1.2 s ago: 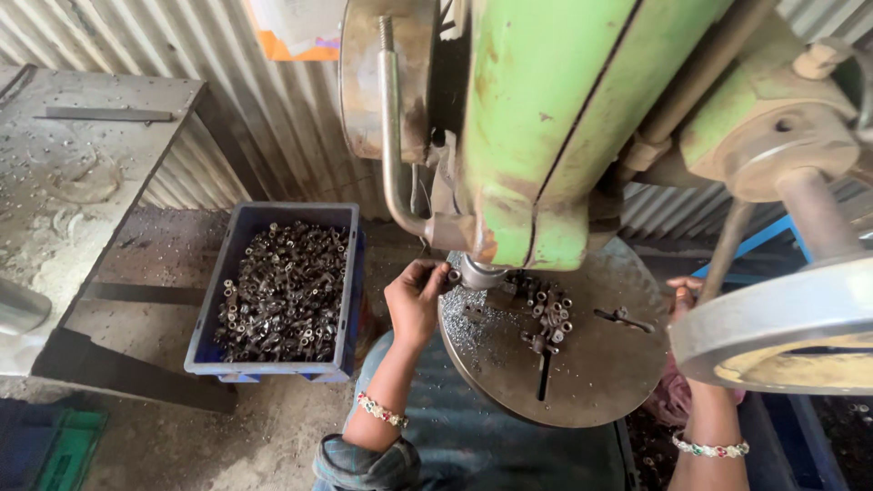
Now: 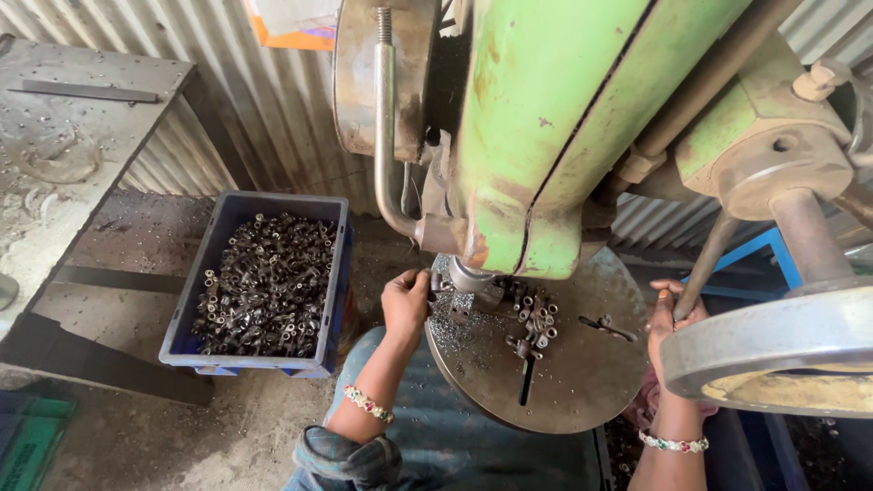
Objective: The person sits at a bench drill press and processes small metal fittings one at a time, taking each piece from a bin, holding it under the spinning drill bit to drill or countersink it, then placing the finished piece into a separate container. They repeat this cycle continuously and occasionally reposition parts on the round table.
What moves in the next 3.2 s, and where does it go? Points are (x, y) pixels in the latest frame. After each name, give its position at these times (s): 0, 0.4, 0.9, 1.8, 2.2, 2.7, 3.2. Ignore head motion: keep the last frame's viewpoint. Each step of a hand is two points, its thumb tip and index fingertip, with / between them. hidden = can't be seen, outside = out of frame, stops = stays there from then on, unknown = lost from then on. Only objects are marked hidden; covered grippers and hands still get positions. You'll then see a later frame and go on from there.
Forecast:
drill press feed lever: (705, 265) (703, 264) (703, 262) (658, 221) (665, 230) (709, 232) (709, 204)
left hand: (426, 268)/(432, 278) (428, 260)/(433, 278) (418, 261)/(422, 282) (446, 274)/(447, 280) (436, 257)/(439, 268) (515, 369)/(517, 361) (560, 336)/(556, 322)
right hand: (662, 294)/(661, 288) (661, 292)/(658, 286) (660, 290)/(657, 286) (646, 210)/(662, 195) (649, 238)/(639, 228) (633, 284)/(657, 275) (631, 279)/(662, 264)

